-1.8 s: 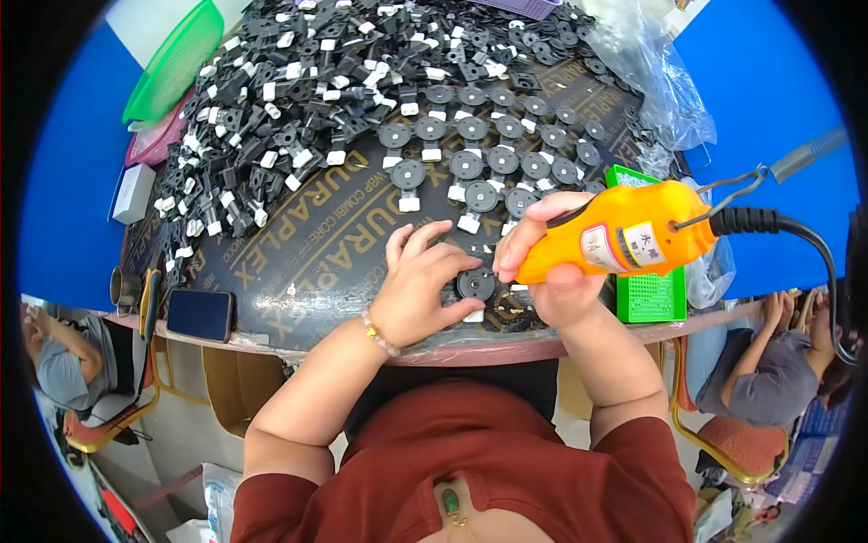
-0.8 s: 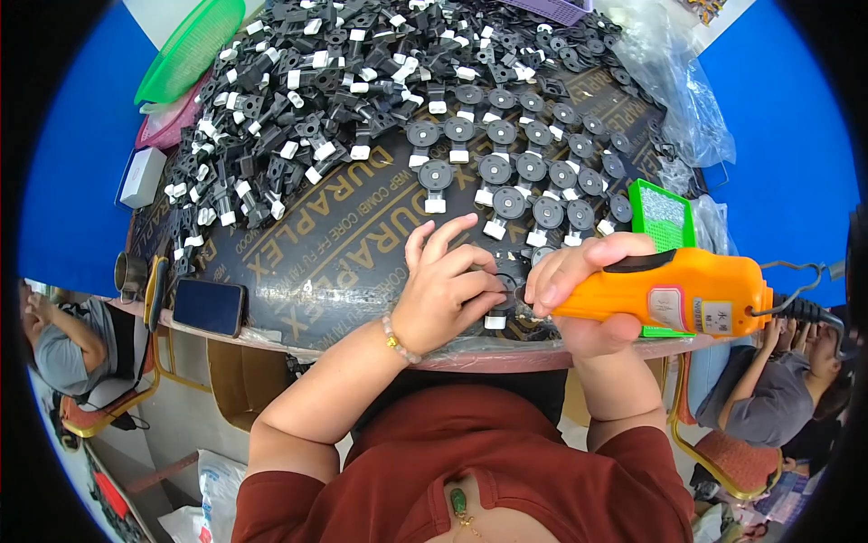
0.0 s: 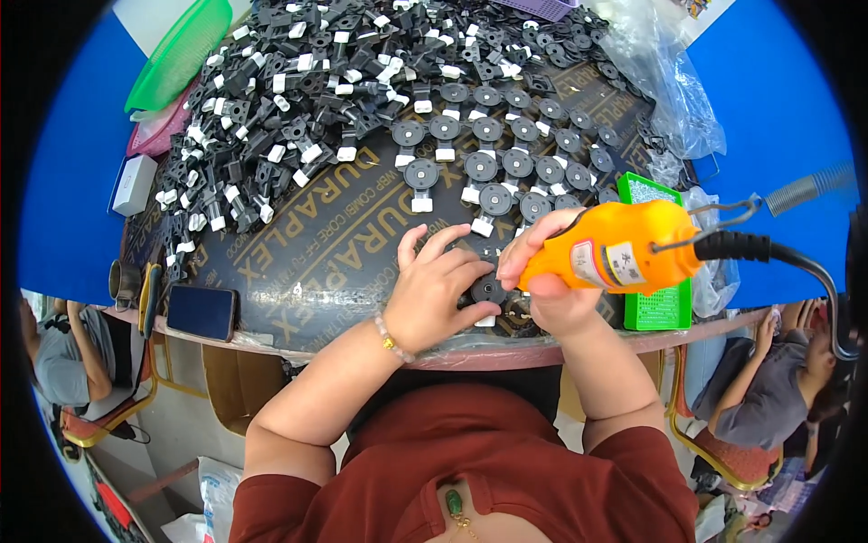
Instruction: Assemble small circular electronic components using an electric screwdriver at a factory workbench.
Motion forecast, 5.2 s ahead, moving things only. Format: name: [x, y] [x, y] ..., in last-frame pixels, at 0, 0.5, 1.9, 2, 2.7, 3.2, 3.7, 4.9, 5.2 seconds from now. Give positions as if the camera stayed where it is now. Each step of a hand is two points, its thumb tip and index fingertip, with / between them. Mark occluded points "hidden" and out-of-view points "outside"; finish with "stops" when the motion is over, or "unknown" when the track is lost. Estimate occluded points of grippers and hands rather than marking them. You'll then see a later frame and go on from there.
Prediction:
orange electric screwdriver: [613, 248] [734, 191] [631, 257] [618, 250] [605, 249] [736, 195] [733, 205] [623, 287] [614, 287]
right hand: [531, 292]/[535, 231] [711, 183]/[708, 177] [576, 313]/[545, 218] [561, 304]/[536, 219] [524, 294]/[520, 224] [712, 187]/[713, 183] [717, 194]/[717, 191] [552, 342]/[539, 262] [538, 327]/[535, 262]

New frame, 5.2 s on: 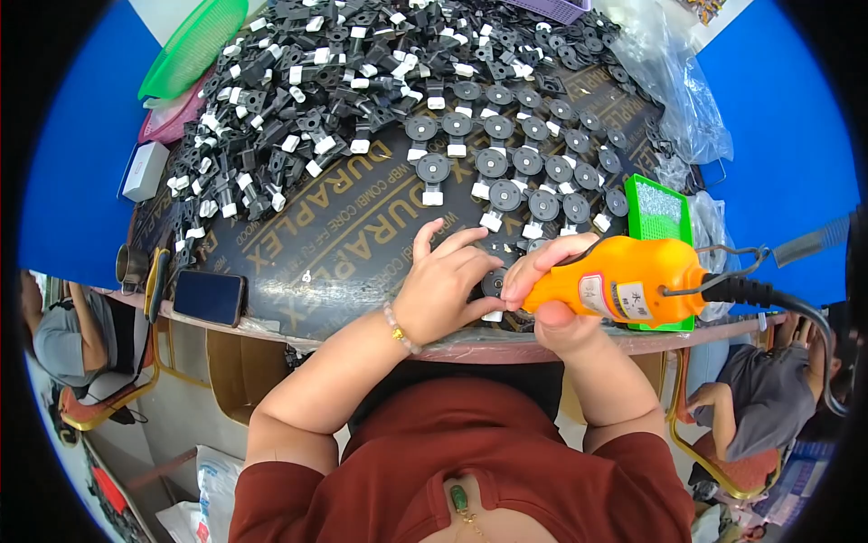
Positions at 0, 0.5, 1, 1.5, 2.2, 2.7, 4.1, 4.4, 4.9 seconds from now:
orange electric screwdriver: [617, 282] [733, 292] [737, 288] [745, 213] [738, 210] [764, 250] [739, 206] [741, 207] [742, 214]
round black component with white tab: [433, 168] [433, 168] [432, 176] [489, 284] [488, 281] [497, 283] stops
left hand: [495, 304]/[494, 269] [299, 357]/[283, 306] [434, 193]/[434, 177] [480, 300]/[494, 265] [481, 304]/[488, 264] [493, 306]/[499, 267] stops
right hand: [543, 318]/[541, 256] [738, 326]/[712, 240] [736, 311]/[714, 241] [729, 204]/[727, 197] [719, 198]/[719, 194] [757, 249]/[743, 209] [721, 202]/[714, 186] [725, 197]/[723, 194] [724, 201]/[726, 199]

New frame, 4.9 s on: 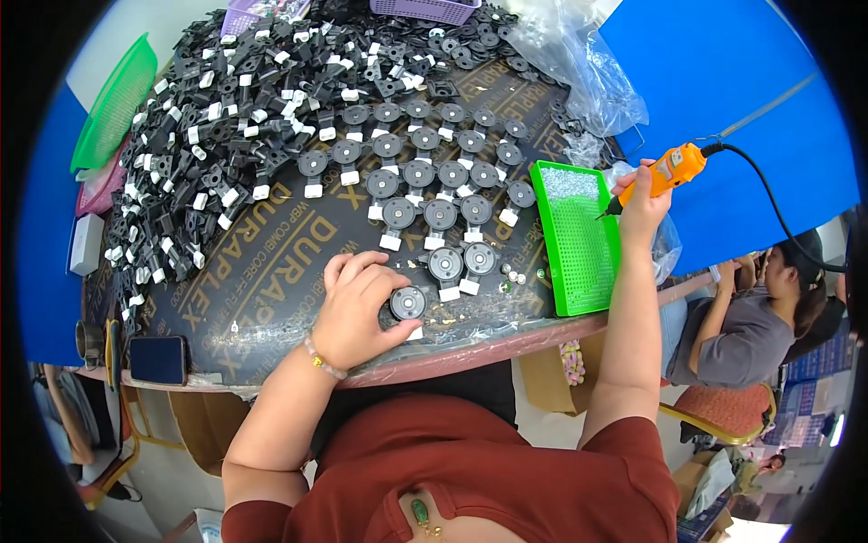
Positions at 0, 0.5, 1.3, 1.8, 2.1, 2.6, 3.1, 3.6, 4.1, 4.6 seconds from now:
orange electric screwdriver: [665, 174] [669, 179] [504, 225] [497, 238] [531, 250] [552, 260] [555, 263] [564, 272] [522, 244] [503, 240]
left hand: [411, 323]/[404, 288] [410, 324]/[404, 286] [419, 325]/[407, 286] [420, 325]/[407, 288] [418, 314]/[407, 282] [404, 293]/[408, 282] [412, 307]/[401, 297] [415, 313]/[402, 302] [424, 328]/[409, 283] [421, 324]/[408, 288]
right hand: [641, 166]/[645, 163] [651, 168]/[652, 165] [457, 280]/[429, 211] [434, 291]/[420, 230] [505, 298]/[459, 220] [549, 317]/[489, 221] [568, 326]/[500, 221] [585, 338]/[513, 227] [501, 289]/[456, 221] [428, 292]/[428, 234]

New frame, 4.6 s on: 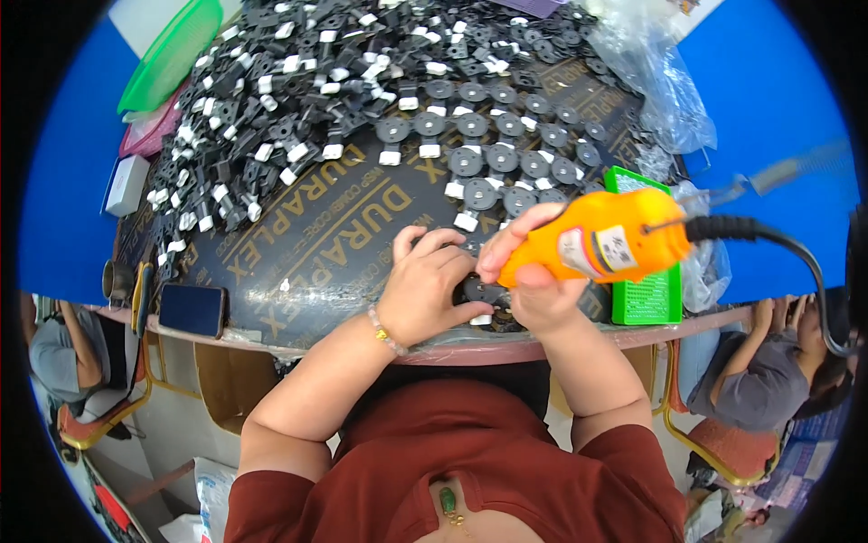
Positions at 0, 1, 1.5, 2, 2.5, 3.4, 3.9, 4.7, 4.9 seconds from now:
orange electric screwdriver: [597, 239] [720, 192] [714, 276] [619, 276] [602, 262] [699, 278] [740, 201] [716, 180] [737, 194]
round black component with white tab: [393, 129] [393, 129] [393, 129] [393, 129] [393, 129] [394, 133] [408, 200] [451, 267] [455, 276]
left hand: [482, 309]/[476, 272] [474, 305]/[473, 267] [475, 308]/[479, 268] [479, 307]/[481, 270] [479, 304]/[479, 269] [396, 152]/[391, 140] [401, 218]/[409, 192] [451, 293]/[453, 251] [460, 301]/[458, 257]
right hand: [522, 279]/[519, 220] [699, 180]/[699, 177] [703, 308]/[669, 227] [588, 326]/[549, 245] [542, 299]/[527, 239] [693, 304]/[667, 228] [726, 189]/[719, 178] [698, 167]/[697, 167] [725, 185]/[716, 172]

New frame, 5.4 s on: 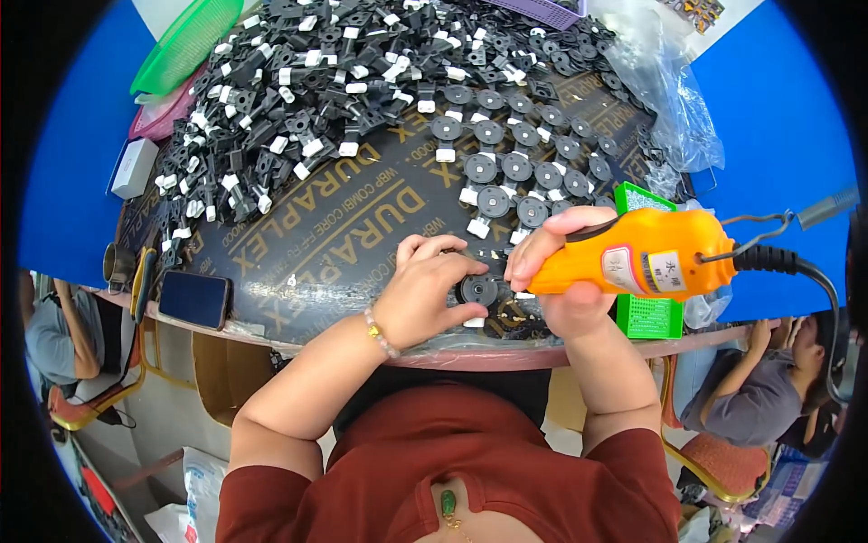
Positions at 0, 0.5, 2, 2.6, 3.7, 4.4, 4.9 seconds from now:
orange electric screwdriver: [635, 255] [609, 258] [743, 219] [625, 239] [717, 224] [730, 211] [747, 258]
right hand: [593, 300]/[558, 217] [544, 293]/[534, 234] [730, 205]/[726, 199] [581, 281]/[543, 204] [687, 229]/[668, 185] [715, 200]/[712, 197] [740, 263]/[719, 216]

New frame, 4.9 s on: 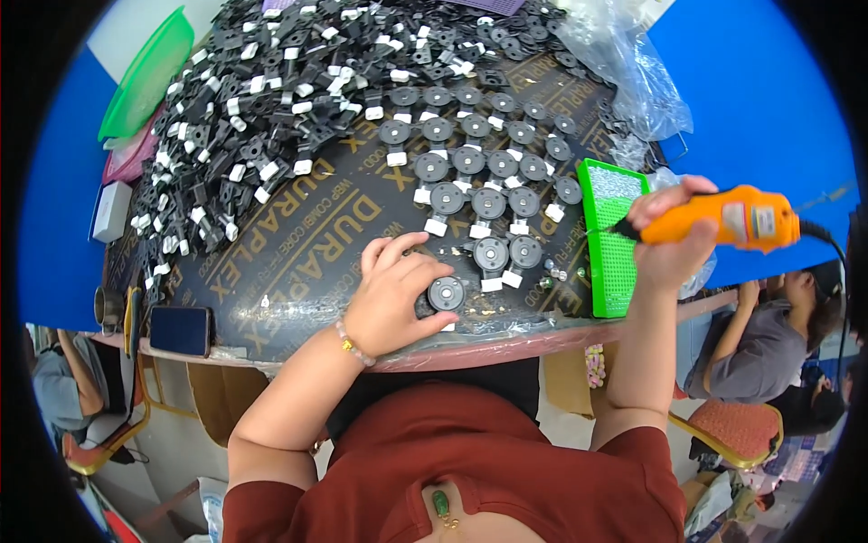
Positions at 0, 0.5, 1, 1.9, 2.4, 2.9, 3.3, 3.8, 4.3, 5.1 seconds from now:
orange electric screwdriver: [719, 220] [580, 266] [563, 282] [711, 280] [727, 257] [698, 164] [698, 171] [714, 242] [567, 253] [692, 155]
round black component with white tab: [395, 132] [395, 132] [395, 132] [395, 132] [388, 138] [436, 293] [438, 291] [445, 295] stops
left hand: [448, 318]/[447, 273] [449, 318]/[448, 277] [450, 316]/[449, 277] [274, 321]/[261, 277] [388, 153]/[382, 140] [432, 314]/[441, 273] [441, 316]/[440, 267] [449, 319]/[447, 277] stops
right hand: [710, 226]/[683, 180] [550, 321]/[501, 242] [512, 336]/[486, 261] [718, 304]/[684, 236] [722, 268]/[699, 214] [681, 155]/[679, 155] [678, 162]/[677, 161] [715, 258]/[676, 194] [530, 295]/[501, 227] [667, 152]/[667, 145]

